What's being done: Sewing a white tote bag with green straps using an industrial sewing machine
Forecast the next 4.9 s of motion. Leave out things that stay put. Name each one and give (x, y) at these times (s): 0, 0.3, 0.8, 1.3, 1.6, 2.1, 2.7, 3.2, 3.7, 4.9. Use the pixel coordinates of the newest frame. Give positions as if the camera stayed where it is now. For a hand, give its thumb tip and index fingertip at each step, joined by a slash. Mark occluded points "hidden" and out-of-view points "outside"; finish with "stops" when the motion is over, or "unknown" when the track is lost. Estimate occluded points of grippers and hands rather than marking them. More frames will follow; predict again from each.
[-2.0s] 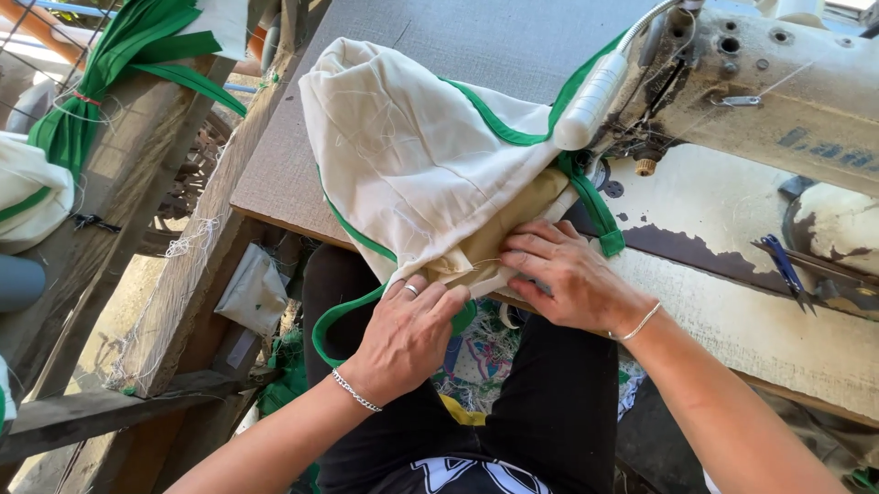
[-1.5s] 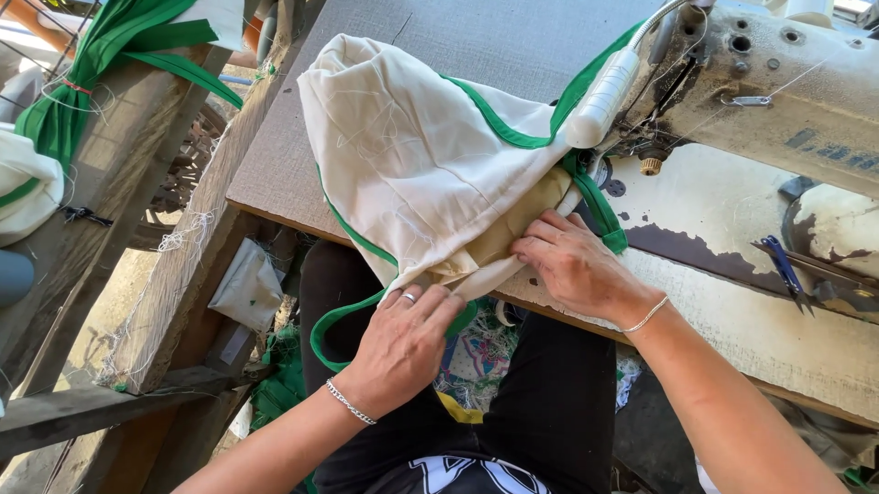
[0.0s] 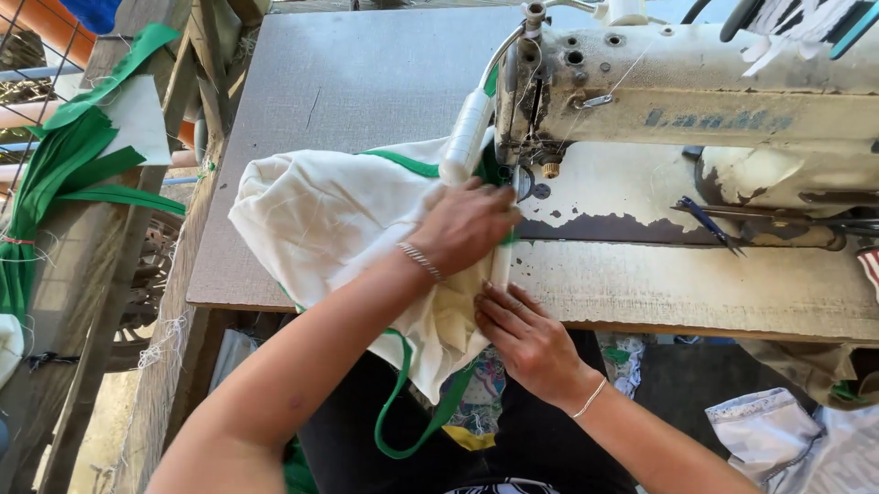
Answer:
white tote bag with green straps: (378, 247) (381, 241) (382, 241) (381, 238) (378, 242) (387, 231) (382, 229) (381, 226) (381, 233) (384, 199)
left hand: (501, 215)/(514, 216) (485, 168)/(472, 149) (502, 245)/(489, 185) (499, 231)/(470, 170) (504, 231)/(479, 182) (490, 237)/(489, 189) (487, 154)/(477, 126) (484, 111)/(481, 104) (485, 311)/(500, 280) (480, 269)/(501, 237)
right hand: (485, 330)/(471, 319) (484, 329)/(472, 321) (495, 329)/(486, 319) (502, 329)/(487, 316) (511, 325)/(493, 312) (512, 308)/(497, 296) (506, 310)/(491, 298) (506, 309)/(493, 299) (499, 309)/(484, 295) (497, 281)/(488, 262)

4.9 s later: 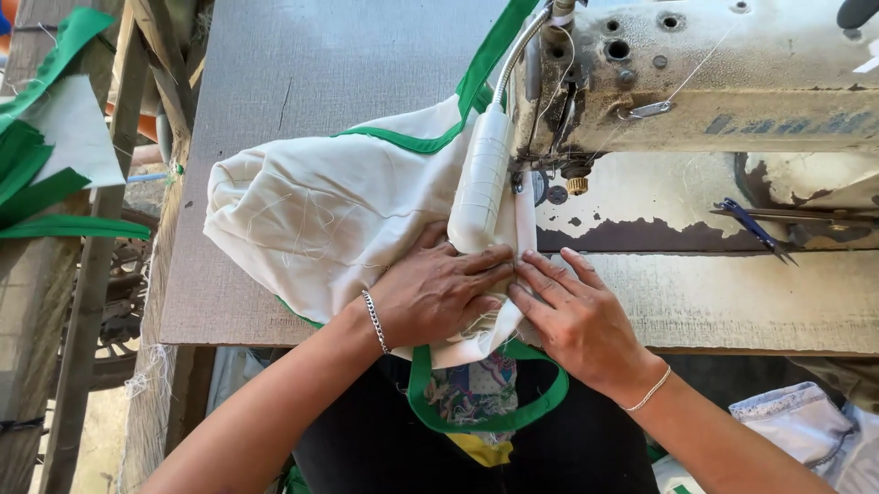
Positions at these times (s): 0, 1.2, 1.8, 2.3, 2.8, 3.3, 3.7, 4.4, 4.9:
white tote bag with green straps: (378, 220) (372, 165) (328, 297) (356, 295) (377, 317) (384, 324) (383, 323) (377, 314) (368, 298)
left hand: (497, 298)/(519, 257) (497, 229)/(520, 195) (335, 453)/(305, 440) outside (443, 293)/(421, 254) (514, 341)/(523, 284) (522, 380)/(531, 310) (493, 353)/(507, 306) (414, 411)/(427, 311)
right hand: (516, 308)/(505, 287) (514, 239)/(504, 222) (440, 391)/(454, 325) (309, 472)/(322, 453) (484, 423)/(486, 450) (506, 412)/(506, 396) (510, 377)/(540, 328) (495, 380)/(516, 325) (495, 412)/(487, 404)

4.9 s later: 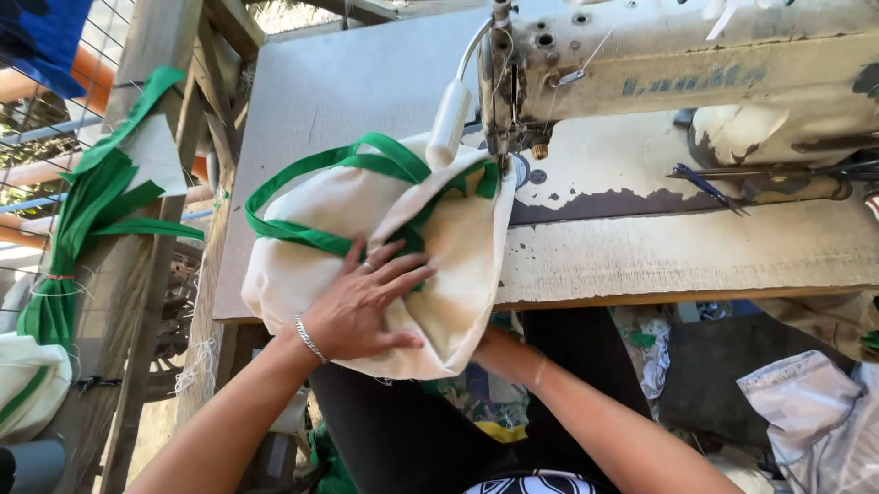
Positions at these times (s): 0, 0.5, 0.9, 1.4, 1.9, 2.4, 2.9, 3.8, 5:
white tote bag with green straps: (382, 257) (387, 243) (378, 270) (383, 280) (400, 279) (406, 279) (409, 279) (406, 274) (412, 280)
left hand: (422, 341)/(430, 260) (403, 359)/(424, 282) (432, 424)/(409, 419) (471, 437)/(446, 447) (466, 353)/(457, 304) (497, 262)/(510, 233) (499, 252)/(504, 242) (495, 194)/(479, 154) (495, 275)/(502, 243)
right hand: (495, 357)/(489, 353) (645, 243)/(658, 237) (594, 246)/(596, 229) (493, 382)/(466, 368) (493, 410)/(495, 407) (509, 418)/(489, 406) (512, 414)/(498, 409) (502, 406)/(496, 401) (516, 418)/(505, 403)

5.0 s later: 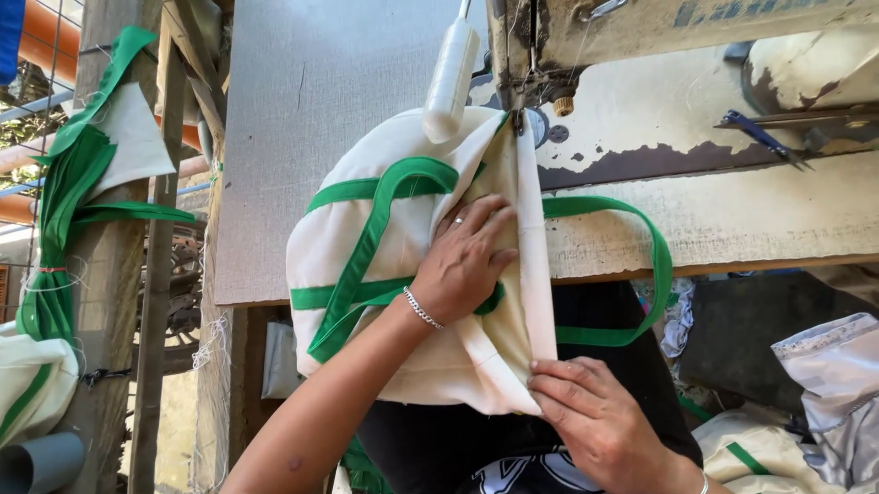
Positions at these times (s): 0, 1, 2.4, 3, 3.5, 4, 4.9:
white tote bag with green straps: (419, 261) (421, 257) (415, 258) (418, 260) (417, 256) (413, 247) (412, 223)
left hand: (511, 250)/(519, 214) (522, 270)/(528, 236) (531, 305)/(541, 227) (521, 318)/(532, 232) (526, 306)/(530, 225) (529, 295)/(527, 215) (528, 264)/(528, 187)
right hand: (539, 410)/(527, 393) (541, 401)/(524, 388) (542, 405)/(521, 393) (544, 405)/(521, 391) (547, 399)/(522, 384) (545, 388)/(523, 369) (538, 355)/(521, 328)

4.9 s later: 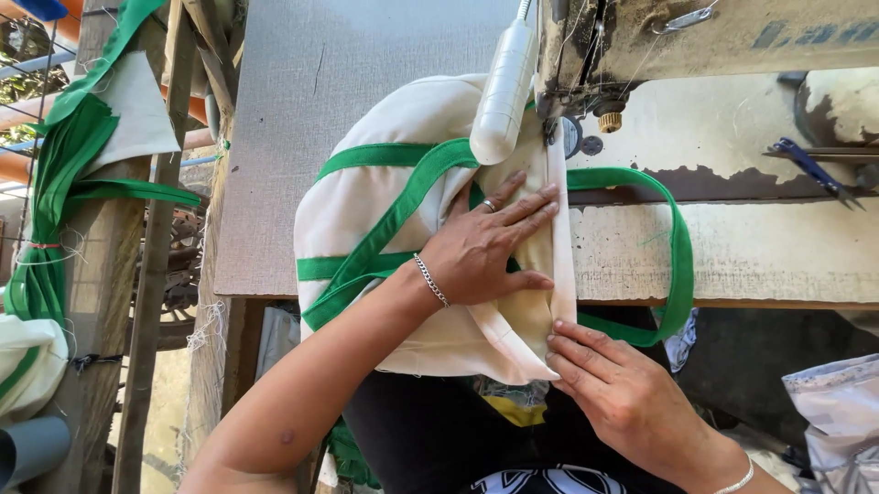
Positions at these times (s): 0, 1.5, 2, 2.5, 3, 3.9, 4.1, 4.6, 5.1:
white tote bag with green straps: (433, 231) (428, 249) (428, 236) (427, 234) (431, 235) (433, 241) stops
left hand: (551, 284)/(558, 203) (550, 238)/(544, 191) (535, 215)/(548, 180) (530, 215)/(550, 184) (519, 202)/(541, 173) (523, 234)/(550, 196) (528, 227)/(554, 190) (542, 172)/(539, 171) (531, 260)/(540, 196)
right hand: (556, 383)/(541, 353) (543, 395)/(538, 382) unknown

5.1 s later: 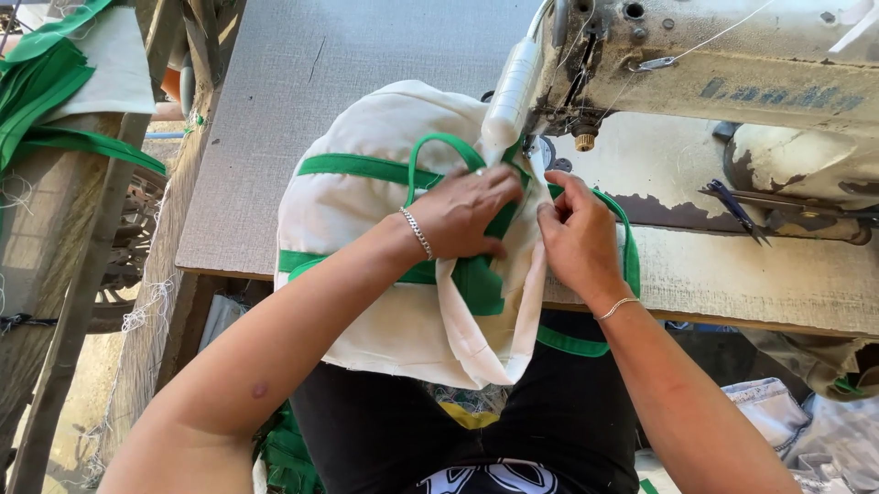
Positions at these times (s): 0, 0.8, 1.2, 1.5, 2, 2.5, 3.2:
left hand: (500, 261)/(515, 202) (512, 203)/(533, 180) (517, 196)/(533, 173) (511, 200)/(531, 179) (523, 196)/(518, 178) (509, 212)/(525, 192) (515, 211)/(530, 185)
right hand: (546, 204)/(548, 177) (544, 207)/(550, 180) (537, 211)/(539, 189) (528, 212)/(529, 193) (526, 213)/(523, 196) (539, 203)/(538, 205) (532, 186)/(533, 165)

